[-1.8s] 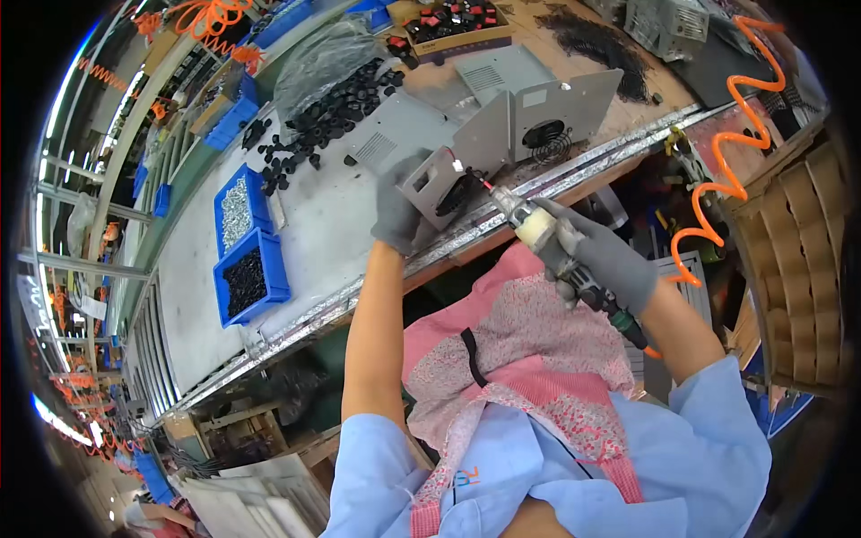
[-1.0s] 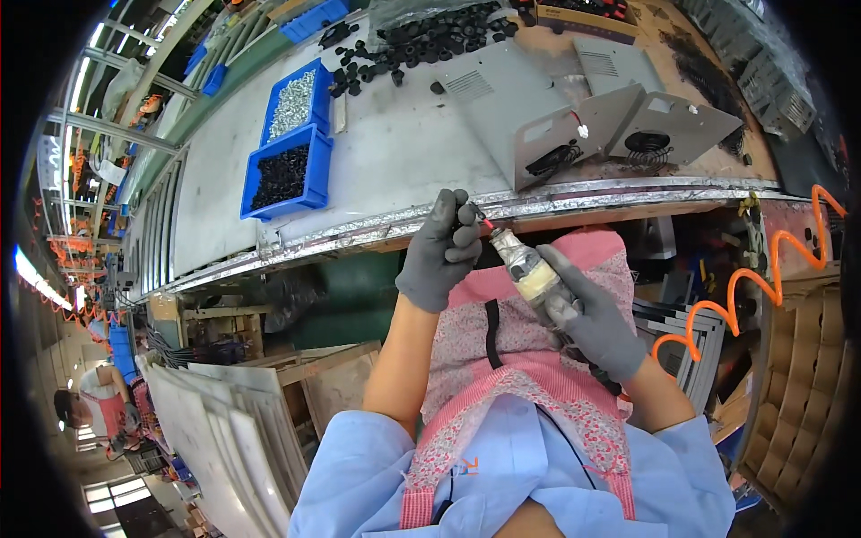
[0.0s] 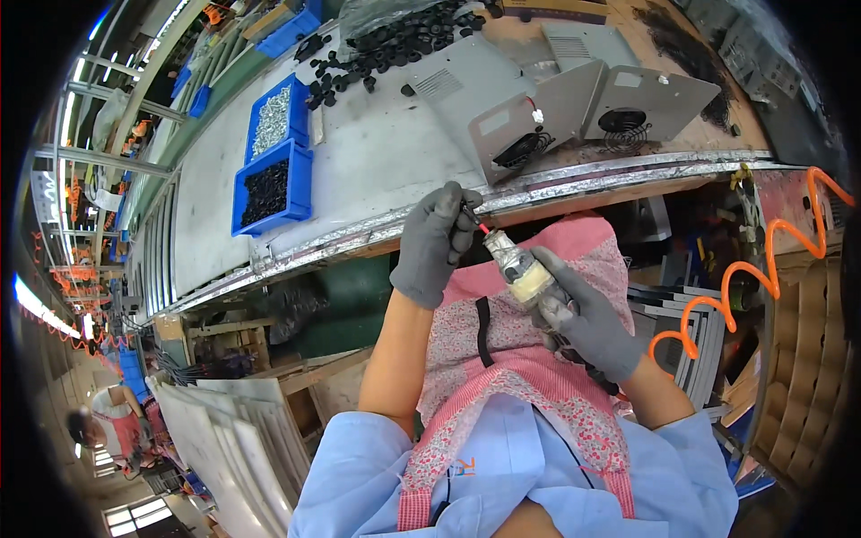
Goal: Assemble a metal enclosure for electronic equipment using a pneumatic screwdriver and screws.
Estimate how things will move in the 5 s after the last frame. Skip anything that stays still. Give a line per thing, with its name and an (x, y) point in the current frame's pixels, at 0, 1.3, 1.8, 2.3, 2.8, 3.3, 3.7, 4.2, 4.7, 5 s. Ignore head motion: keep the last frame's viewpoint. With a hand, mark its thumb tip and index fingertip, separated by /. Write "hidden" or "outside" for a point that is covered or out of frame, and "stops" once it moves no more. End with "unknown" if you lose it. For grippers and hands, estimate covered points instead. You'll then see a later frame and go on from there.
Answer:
pneumatic screwdriver: (535, 288) (518, 202) (516, 201) (560, 267) (556, 268) (566, 271) (536, 280) (533, 281) (528, 286) (535, 291)
handful of black screws: (465, 211) hidden hidden hidden hidden hidden (433, 208) hidden hidden hidden
left hand: (452, 185)/(471, 202) (480, 194)/(487, 156) (488, 203)/(476, 181) (504, 187)/(490, 159) (510, 186)/(498, 164) (448, 160)/(460, 163) (422, 187)/(441, 175) (439, 200)/(448, 195) (445, 187)/(467, 204) (463, 192)/(478, 204)
right hand: (544, 305)/(537, 251) (550, 226)/(535, 178) (542, 232)/(528, 176) (553, 287)/(553, 258) (593, 242)/(541, 268) (577, 275)/(560, 275) (538, 304)/(535, 273) (533, 304)/(531, 278) (530, 309)/(528, 282) (540, 312)/(539, 254)

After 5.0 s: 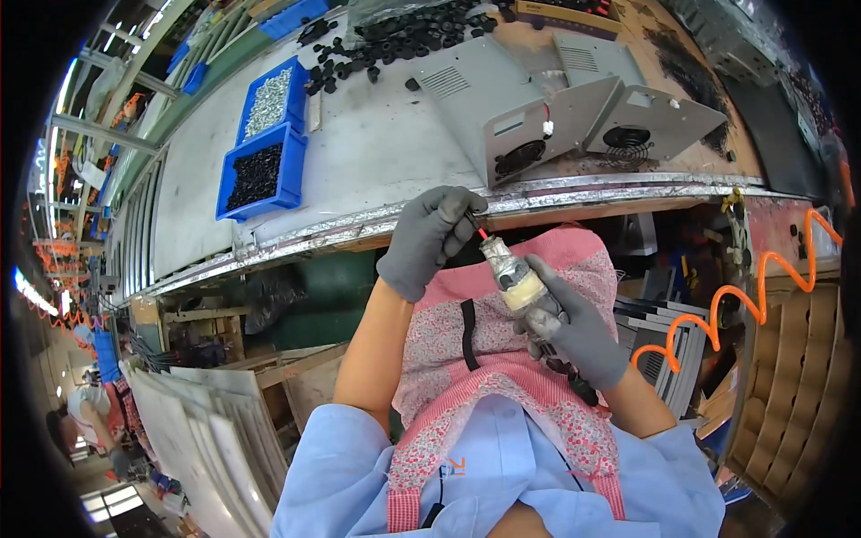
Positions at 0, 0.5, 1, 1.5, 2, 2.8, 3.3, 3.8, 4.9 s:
pneumatic screwdriver: (527, 297) (553, 278) (546, 270) (539, 288) (528, 286) (557, 277) (582, 258) (590, 256) (600, 243)
left hand: (464, 193)/(476, 206) (470, 159)/(483, 169) (476, 156)/(488, 169) (429, 178)/(453, 174) (445, 184)/(464, 177) (448, 192)/(456, 168) (510, 186)/(498, 169) (509, 184)/(501, 162) (513, 182)/(503, 163)
right hand: (533, 319)/(533, 260) (549, 287)/(555, 243) (553, 263)/(546, 237) (542, 300)/(540, 252) (533, 303)/(529, 253) (559, 290)/(561, 241) (593, 250)/(577, 225) (600, 244)/(589, 216) (634, 224)/(593, 208)

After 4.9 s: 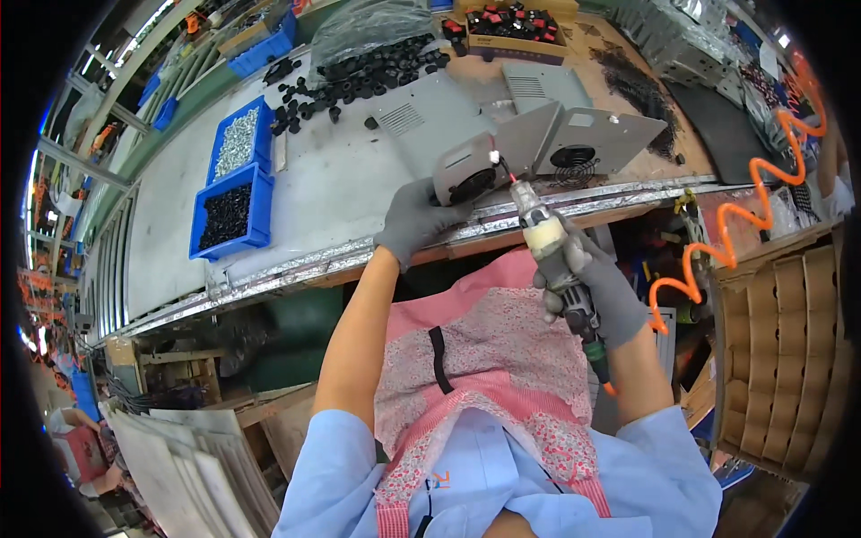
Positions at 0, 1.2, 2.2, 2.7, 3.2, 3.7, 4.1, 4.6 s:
pneumatic screwdriver: (554, 258) hidden (538, 313) (547, 312) (601, 268) (606, 257) (618, 249) (609, 264)
gray metal enclosure with fan: (463, 140) (388, 121) (422, 131) stops
gray metal enclosure with fan: (579, 124) (579, 124) (579, 124) (579, 124) (579, 124) (577, 128) (577, 132) (535, 136)
black wire fan guard: (574, 169) (574, 169) (574, 169) (574, 169) (574, 169) (576, 171) (611, 166) (589, 185)
black wire fan guard: (472, 186) hidden (397, 172) stops
left hand: (470, 210)/(460, 193) (397, 238)/(401, 222) (466, 220)/(476, 209) (503, 213)/(500, 206) (533, 183)/(526, 181) (529, 123)/(527, 122) (544, 135)/(550, 125) (508, 148)/(510, 140)
right hand: (584, 236)/(546, 227) (362, 392)/(337, 351) (541, 339)/(545, 285) (551, 332)/(549, 286) (602, 272)/(607, 239) (608, 257)/(613, 229) (618, 249)/(624, 217) (613, 270)/(612, 234)

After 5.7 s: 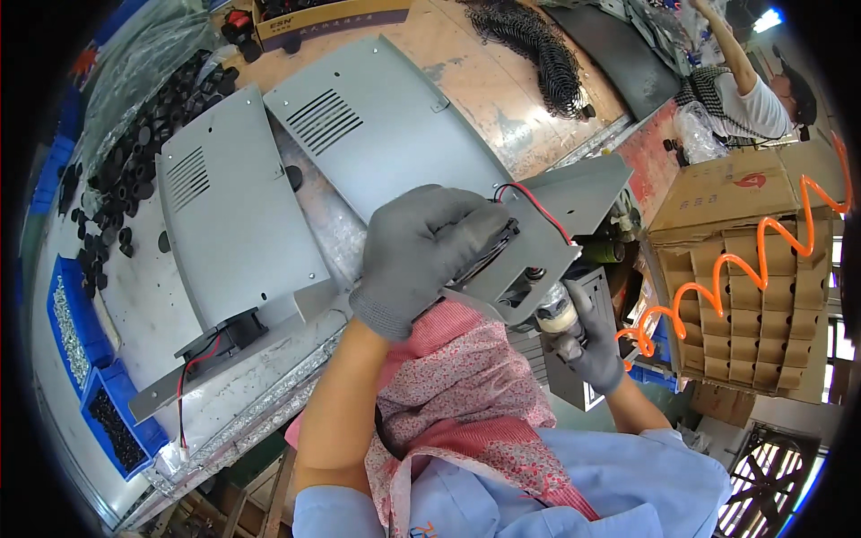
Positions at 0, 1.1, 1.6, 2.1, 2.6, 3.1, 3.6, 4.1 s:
pneumatic screwdriver: (560, 316) (573, 331) (536, 369) (515, 387) (496, 382) (485, 351) (481, 336) (520, 281)
gray metal enclosure with fan: (437, 182) (423, 159) (424, 164) (424, 164) (424, 164) (424, 164) (424, 164) (431, 153)
handful of black screws: hidden hidden (374, 299) (376, 326) hidden hidden hidden hidden
left hand: (495, 223)/(490, 220) (432, 182)/(435, 170) (346, 266)/(375, 246) (377, 310)/(382, 271) (382, 325)/(392, 285) (392, 327)/(405, 323) (410, 347)/(409, 324) (459, 243)/(431, 206)
right hand: (562, 350)/(564, 281) (607, 305)/(548, 285) (544, 381)/(527, 325) (524, 403)/(508, 343) (512, 402)/(490, 344) (505, 369)/(482, 320) (497, 368)/(484, 299) (512, 323)/(520, 249)

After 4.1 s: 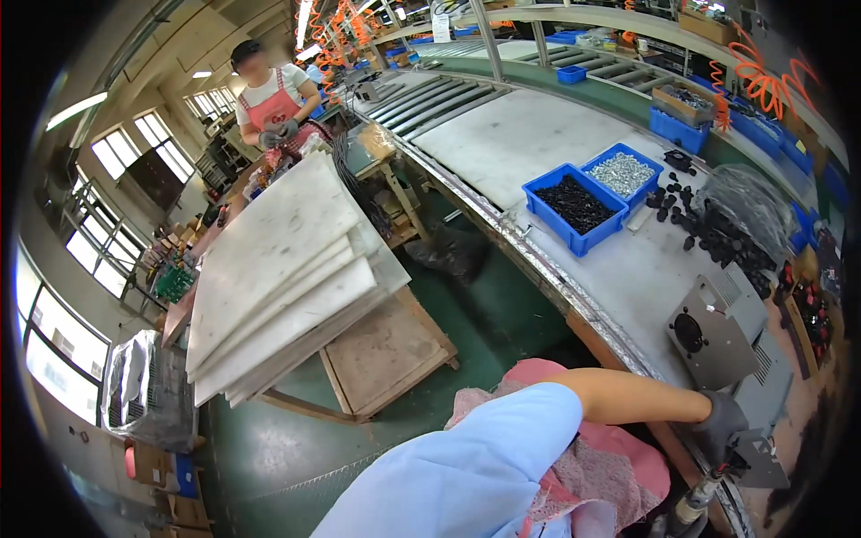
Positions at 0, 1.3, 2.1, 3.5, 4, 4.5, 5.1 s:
pneumatic screwdriver: (686, 512) (700, 469) (671, 496) (659, 521) (638, 517) (631, 509) (636, 517)
left hand: (714, 462)/(728, 440) (700, 446)/(714, 427) (705, 450)/(721, 432) (711, 413)/(712, 415) (688, 420)/(698, 426) (697, 423)/(702, 435) (698, 438)/(701, 444)
right hand: (657, 518)/(703, 506) (683, 489)/(716, 467) (645, 513)/(679, 495) (662, 528)/(658, 511) (629, 522)/(650, 506) (624, 517)/(640, 502) (639, 518)/(653, 504)

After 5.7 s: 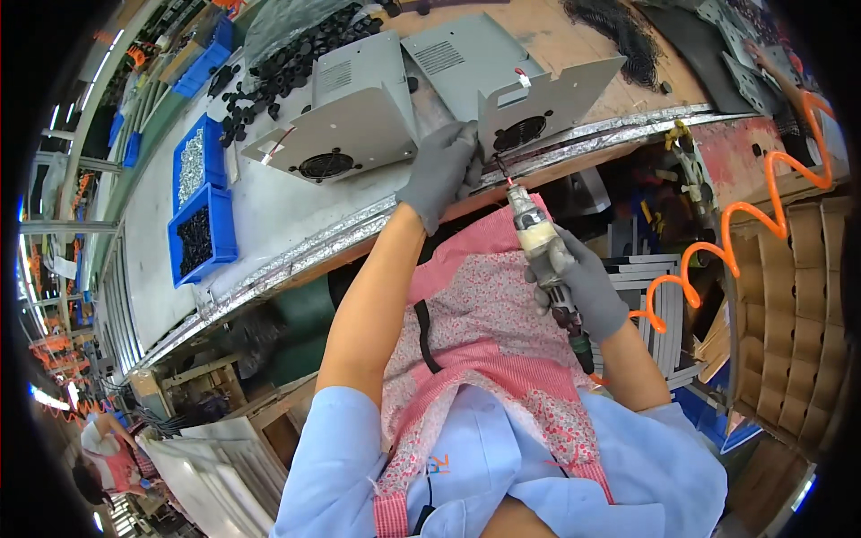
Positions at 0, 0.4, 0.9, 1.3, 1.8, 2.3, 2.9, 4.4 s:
pneumatic screwdriver: (545, 254) (551, 258) (532, 280) (530, 282) (536, 279) (576, 241) (588, 231) (749, 179)
left hand: (472, 130)/(484, 146) (446, 145)/(471, 142) (444, 171)/(462, 159) (453, 168)/(471, 161) (475, 172)/(487, 169) (511, 154)/(495, 123) (513, 157)/(499, 131) (311, 241)/(290, 220)
right hand: (549, 247)/(537, 227) (555, 252)/(542, 232) (534, 284)/(527, 249) (536, 281)/(521, 253) (547, 278)/(528, 255) (584, 238)/(572, 216) (595, 223)/(581, 209) (708, 158)/(709, 154)

